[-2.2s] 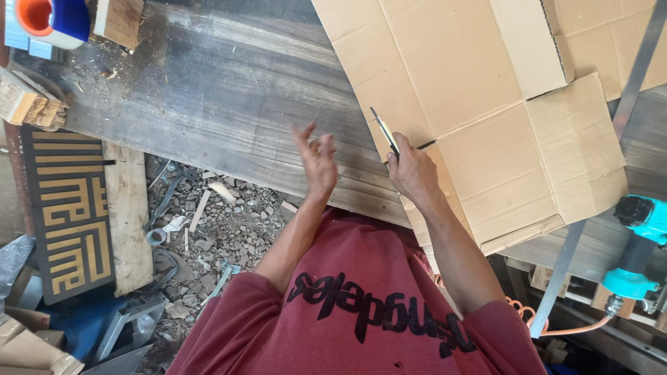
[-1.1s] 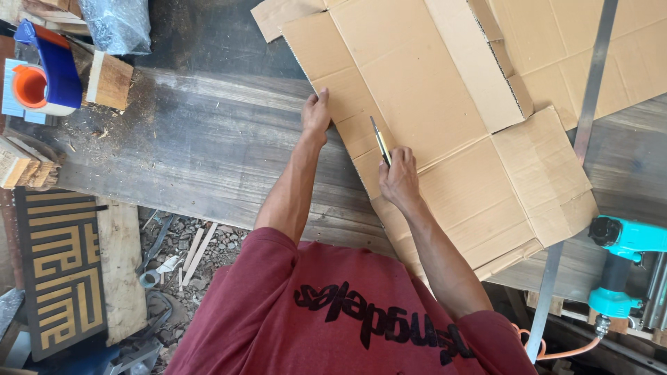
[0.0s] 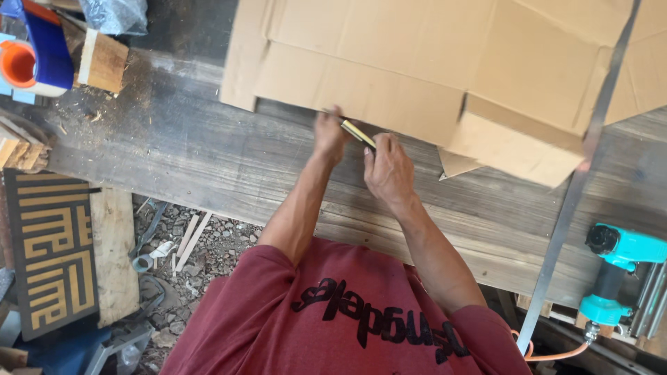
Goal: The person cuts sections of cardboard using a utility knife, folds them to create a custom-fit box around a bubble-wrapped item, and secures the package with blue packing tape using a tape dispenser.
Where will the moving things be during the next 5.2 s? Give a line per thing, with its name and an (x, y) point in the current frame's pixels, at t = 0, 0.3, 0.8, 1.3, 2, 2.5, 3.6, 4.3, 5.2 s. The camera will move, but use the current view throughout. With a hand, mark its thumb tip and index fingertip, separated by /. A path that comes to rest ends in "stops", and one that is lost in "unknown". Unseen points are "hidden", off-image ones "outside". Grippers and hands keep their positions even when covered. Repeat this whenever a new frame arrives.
large creased cardboard box blank: (427, 63) (425, 72) (425, 54) (418, 53) (420, 52) (424, 55) (435, 58) (446, 55) (446, 55)
yellow and black utility knife: (357, 133) (354, 132) (273, 124) (198, 108) (202, 100) (218, 100) (236, 106) (247, 112) (304, 150)
small cardboard offcut strip: hidden hidden hidden hidden hidden hidden hidden (266, 120) (258, 214)
left hand: (335, 107)/(338, 109) (296, 118)/(280, 117) (245, 113)/(242, 111) (250, 114)/(246, 112) (250, 114)/(246, 113) (251, 114)/(248, 112) (252, 115)/(250, 113) (246, 116)/(247, 115) (272, 199)/(269, 192)
right hand: (365, 152)/(373, 142) (371, 153)/(372, 143) (329, 139)/(322, 122) (274, 118)/(264, 110) (283, 121)/(266, 109) (289, 120)/(276, 107) (310, 125)/(294, 113) (321, 130)/(304, 119) (336, 156)/(344, 156)

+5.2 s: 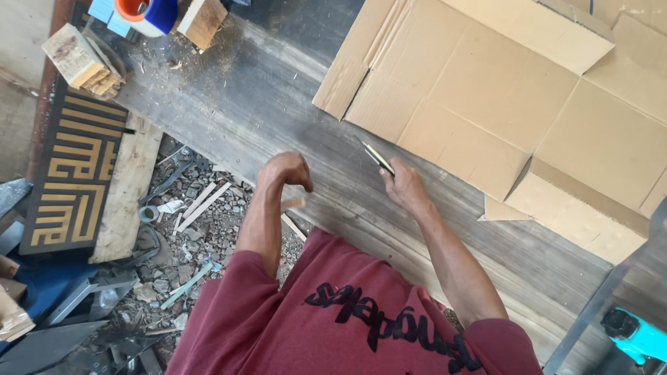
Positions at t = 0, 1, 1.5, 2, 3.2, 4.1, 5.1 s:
large creased cardboard box blank: (521, 109) (511, 120) (520, 128) (513, 132) (494, 120) (487, 113) (487, 105)
yellow and black utility knife: (379, 159) (414, 217) stops
left hand: (311, 194)/(308, 186) (341, 123)/(337, 106) (330, 150)/(339, 116) (332, 148)/(347, 122) (375, 183)/(381, 163) (373, 157)/(370, 141) (368, 164)/(372, 158)
right hand: (384, 172)/(390, 173) (395, 199)/(404, 183) (328, 161)/(371, 87) (327, 153)/(355, 106) (364, 189)/(388, 121) (375, 170)/(393, 104) (376, 163)/(394, 100)

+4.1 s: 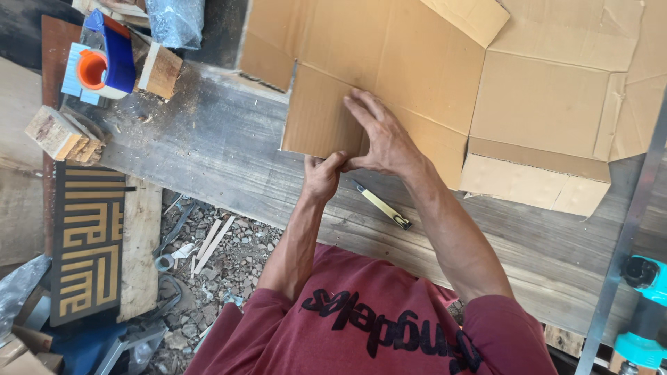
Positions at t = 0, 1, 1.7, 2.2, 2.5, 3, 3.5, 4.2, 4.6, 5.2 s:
large creased cardboard box blank: (448, 89) (444, 79) (431, 75) (418, 79) (419, 74) (409, 75) (420, 78) (409, 85) (418, 88) (415, 75)
left hand: (345, 156)/(339, 141) (339, 164)/(341, 157) (349, 150)/(349, 149) (348, 136)/(348, 121) (344, 143)/(342, 127) (344, 138)/(343, 109) (329, 127)/(333, 117) (403, 183)/(399, 160) (416, 154)/(404, 119) (418, 145)/(405, 138)
right hand: (342, 167)/(341, 101) (344, 161)/(342, 97) (345, 165)/(362, 99) (349, 156)/(362, 101) (357, 153)/(362, 100) (352, 153)/(359, 106) (355, 161)/(361, 153) (436, 141)/(430, 133) (385, 170)/(398, 146) (395, 172)/(404, 148)

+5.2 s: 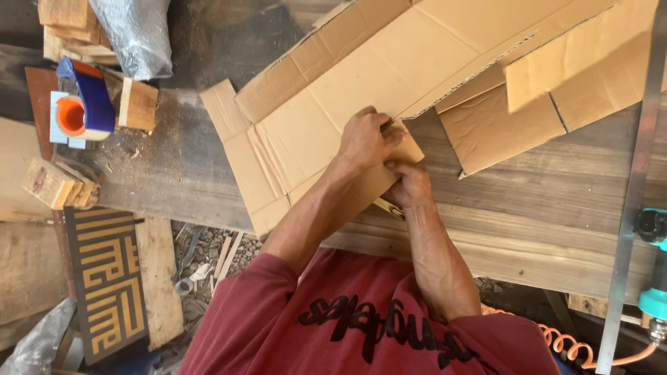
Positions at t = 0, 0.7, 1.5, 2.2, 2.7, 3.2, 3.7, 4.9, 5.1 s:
yellow and black utility knife: (387, 206) (387, 206) (387, 206) (387, 206) (387, 206) (387, 206) (387, 206) (334, 120) (331, 118)
left hand: (401, 136)/(388, 132) (379, 135)/(374, 124) (373, 153)/(362, 133) (384, 144)/(375, 121) (380, 141)/(371, 123) (385, 146)/(380, 137) (371, 160)/(347, 130) (343, 145)/(293, 128) (345, 148)/(296, 128)
right hand: (383, 168)/(389, 142) (415, 142)/(409, 129) (371, 162)/(375, 139) (401, 144)/(397, 131) (383, 151)/(383, 138) (389, 159)/(385, 141) (374, 196)/(385, 173) (334, 138)/(337, 135) (335, 139)/(337, 137)

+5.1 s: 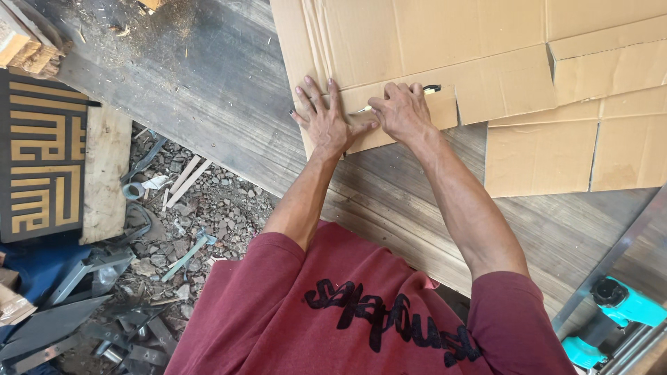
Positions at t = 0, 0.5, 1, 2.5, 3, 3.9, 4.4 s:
large creased cardboard box blank: (464, 44) (464, 45) (464, 43) (459, 43) (433, 37) stops
yellow and black utility knife: (399, 99) (406, 95) (420, 91) (428, 176) (427, 196) stops
left hand: (377, 123)/(331, 79) (378, 121)/(332, 79) (379, 123)/(341, 78) (370, 118)/(339, 81) (394, 121)/(356, 106) (407, 150)/(384, 109) (409, 125)/(391, 107)
right hand: (371, 110)/(373, 108) (378, 107)/(383, 109) (392, 103)/(393, 104) (414, 130)/(433, 133) (415, 122)/(424, 116) (414, 128)/(418, 123) (393, 140)/(391, 121)

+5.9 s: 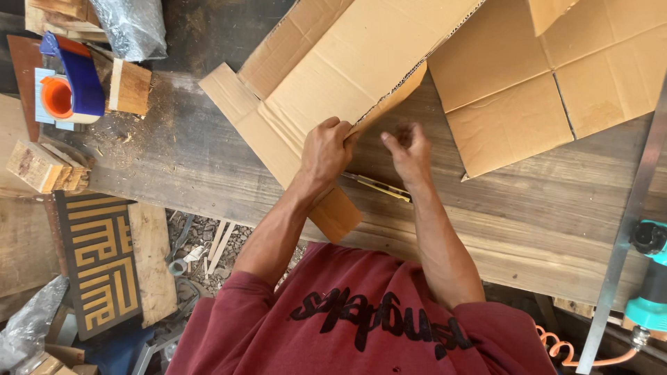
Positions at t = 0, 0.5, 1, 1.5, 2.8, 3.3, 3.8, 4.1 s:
large creased cardboard box blank: (360, 57) (370, 57) (377, 53) (399, 63) (388, 71) (385, 73) (383, 75) (383, 94)
left hand: (356, 135)/(348, 136) (347, 146)/(337, 135) (322, 141)/(316, 140) (335, 138)/(332, 139) (412, 165)/(397, 103) (407, 163)/(399, 111) (395, 159)/(389, 117) (379, 171)/(365, 135)
right hand: (382, 135)/(395, 127) (361, 130)/(363, 120) (353, 123)/(353, 114) (341, 133)/(346, 138) (407, 154)/(414, 135) (407, 154)/(400, 126) (408, 162)/(389, 140) (398, 173)/(384, 146)

